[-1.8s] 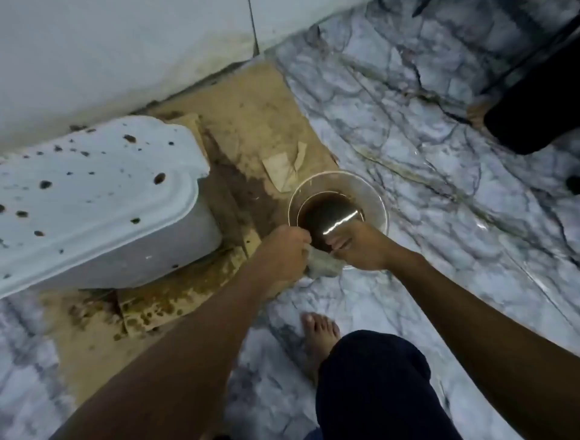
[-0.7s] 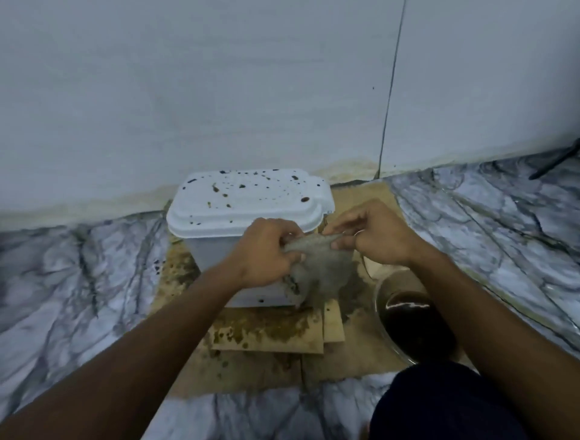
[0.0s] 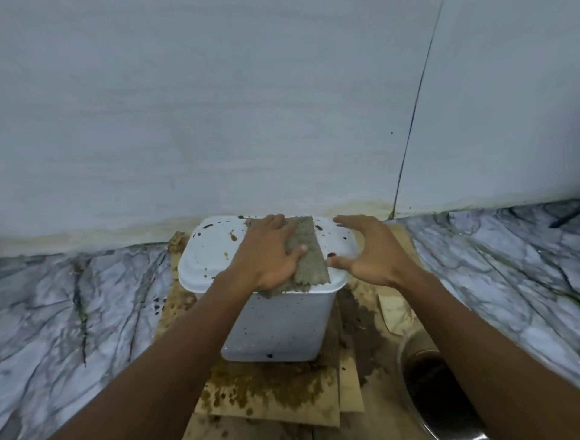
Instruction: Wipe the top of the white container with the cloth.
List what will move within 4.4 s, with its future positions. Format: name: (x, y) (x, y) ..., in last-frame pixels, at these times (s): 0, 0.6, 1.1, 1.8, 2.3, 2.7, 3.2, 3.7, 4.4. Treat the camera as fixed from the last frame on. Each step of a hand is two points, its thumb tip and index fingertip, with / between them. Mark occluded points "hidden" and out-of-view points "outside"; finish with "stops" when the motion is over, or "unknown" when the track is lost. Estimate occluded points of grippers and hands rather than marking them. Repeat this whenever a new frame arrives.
grey-green cloth: (290, 254) (308, 255) (326, 250) (328, 253) (301, 250) (323, 256) (316, 258) (282, 246) (257, 246)
left hand: (304, 241)/(295, 215) (330, 250)/(328, 223) (350, 242)/(353, 221) (351, 249)/(359, 229) (322, 236)/(321, 214) (344, 251)/(349, 226) (336, 258)/(346, 231) (302, 232)/(296, 211) (273, 229)/(269, 208)
right hand: (326, 260)/(335, 220) (340, 272)/(346, 237) (354, 269)/(354, 244) (352, 273)/(363, 248) (337, 279)/(347, 236) (344, 276)/(354, 235) (341, 287)/(348, 234) (319, 284)/(325, 232) (294, 280)/(300, 227)

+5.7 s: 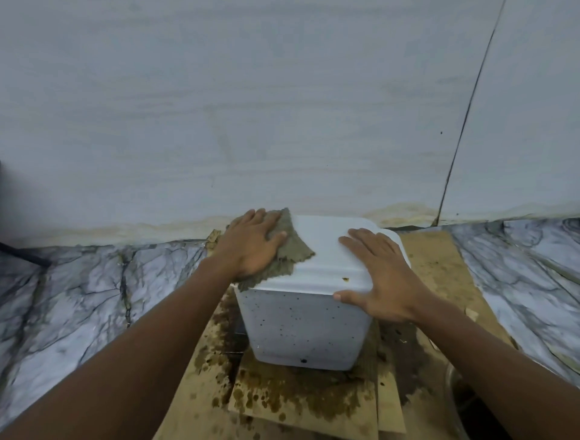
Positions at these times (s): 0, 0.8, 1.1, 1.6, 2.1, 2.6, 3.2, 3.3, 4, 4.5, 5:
grey-green cloth: (270, 248) (283, 241) (286, 253) (264, 257) (277, 241) (268, 250) (249, 259) (252, 257) (297, 263) (317, 263) (350, 264)
left hand: (284, 229)/(276, 208) (299, 224)/(287, 205) (301, 238)/(296, 215) (261, 239)/(246, 220) (286, 219)/(276, 209) (267, 240)/(245, 221) (254, 264)/(258, 232) (259, 262)/(260, 229) (309, 270)/(308, 232) (330, 270)/(330, 235) (375, 269)/(370, 232)
right hand: (335, 292)/(341, 234) (336, 290)/(341, 236) (334, 293)/(338, 238) (335, 294)/(341, 241) (333, 292)/(339, 239) (335, 294)/(340, 239) (335, 292)/(340, 237) (335, 290)/(340, 235) (361, 293)/(367, 234) (363, 295)/(369, 235) (367, 291)/(379, 232)

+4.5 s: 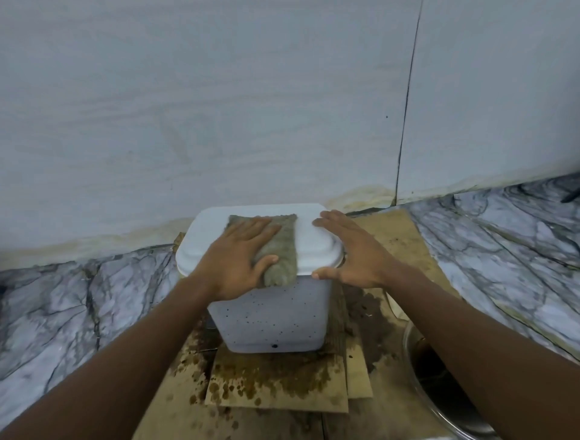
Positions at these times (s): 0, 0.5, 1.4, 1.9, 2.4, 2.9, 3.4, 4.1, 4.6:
grey-green cloth: (266, 249) (298, 246) (265, 250) (202, 251) (270, 244) (229, 246) (268, 248) (250, 248) (255, 243)
left hand: (277, 254)/(277, 221) (319, 248)/(315, 214) (278, 250)/(275, 217) (207, 252)/(211, 222) (289, 247)/(288, 214) (238, 250)/(244, 220) (284, 257)/(284, 222) (271, 259)/(268, 221) (270, 247)/(273, 221)
right hand: (311, 273)/(315, 217) (315, 269)/(325, 214) (301, 271)/(306, 216) (289, 269)/(290, 219) (301, 268)/(303, 215) (294, 268)/(295, 216) (301, 271)/(301, 216) (307, 270)/(298, 214) (313, 274)/(301, 215)

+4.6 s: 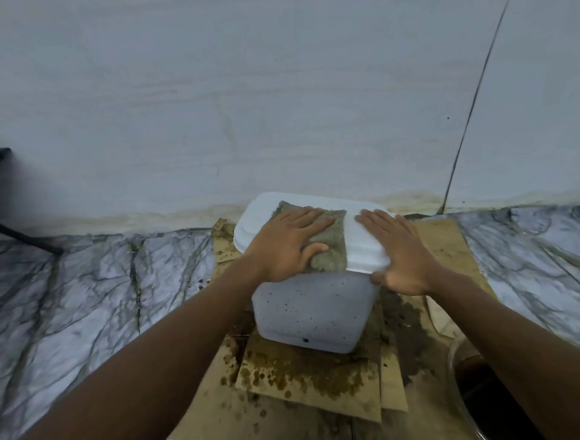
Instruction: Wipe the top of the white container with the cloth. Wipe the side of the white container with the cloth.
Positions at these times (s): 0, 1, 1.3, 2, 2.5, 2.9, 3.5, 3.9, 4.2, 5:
grey-green cloth: (310, 237) (279, 226) (279, 233) (282, 210) (284, 227) (345, 245) (337, 235) (347, 263) (343, 293) (312, 246)
white lidded plastic container: (314, 270) (314, 270) (314, 270) (315, 253) (313, 250) stops
left hand: (326, 242)/(329, 216) (283, 216)/(273, 203) (291, 232)/(286, 210) (302, 222)/(293, 191) (304, 235)/(285, 208) (362, 263)/(369, 233) (359, 244)/(355, 215) (364, 284)/(373, 257) (353, 315)/(368, 289) (326, 262)/(328, 232)
right hand: (367, 275)/(358, 213) (350, 269)/(353, 212) (352, 268)/(354, 213) (350, 219)/(351, 190) (348, 204)/(349, 182) (352, 204)/(351, 183) (353, 201)/(353, 182) (350, 204)/(352, 181) stops

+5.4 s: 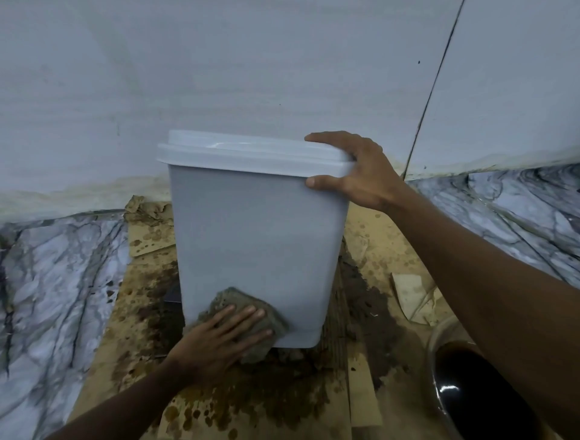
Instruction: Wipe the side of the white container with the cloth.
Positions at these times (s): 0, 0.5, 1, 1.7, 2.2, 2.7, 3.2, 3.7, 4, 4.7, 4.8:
grey-green cloth: (240, 323) (237, 270) (263, 253) (265, 318) (300, 308) (217, 210) (304, 219) (274, 313) (214, 227) (253, 270) (238, 246)
left hand: (247, 352)/(266, 322) (260, 288)/(258, 249) (283, 272)/(282, 228) (290, 339)/(285, 299) (319, 335)/(336, 302) (247, 208)/(202, 181) (335, 234)/(331, 192) (282, 334)/(304, 306) (241, 235)/(213, 196) (271, 294)/(276, 252) (263, 263)/(250, 218)
right hand: (307, 175)/(308, 137) (305, 171)/(308, 135) (305, 170)/(308, 135) (303, 171)/(306, 135) (307, 175)/(309, 137) (305, 172)/(306, 136) (311, 163)/(310, 136) (309, 166)/(310, 136) stops

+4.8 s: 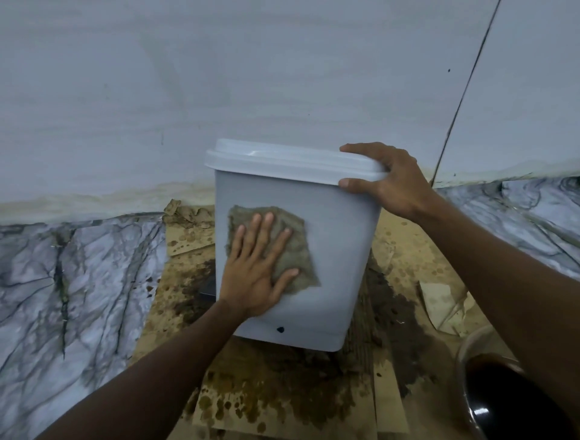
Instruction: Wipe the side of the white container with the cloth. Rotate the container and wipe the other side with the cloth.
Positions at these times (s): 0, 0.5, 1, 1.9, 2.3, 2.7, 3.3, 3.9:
grey-green cloth: (271, 248) (225, 188) (257, 158) (278, 220) (284, 199) (283, 171) (230, 193) (278, 221)
white lidded plastic container: (293, 243) (296, 244) (293, 255) (319, 302) (311, 280) (309, 264) (263, 294) (303, 313)
left hand: (294, 264)/(283, 221) (205, 178)/(197, 166) (298, 152)/(288, 166) (331, 237)/(318, 186) (321, 201)/(314, 174) (315, 165)/(312, 156) (262, 192)/(260, 165) (307, 236)/(314, 196)
right hand: (339, 176)/(341, 147) (344, 179)/(346, 147) (344, 212)/(345, 169) (370, 359)/(390, 231) (353, 320)/(358, 203) (366, 280)/(361, 185) (256, 385)/(264, 237) (275, 414)/(319, 277)

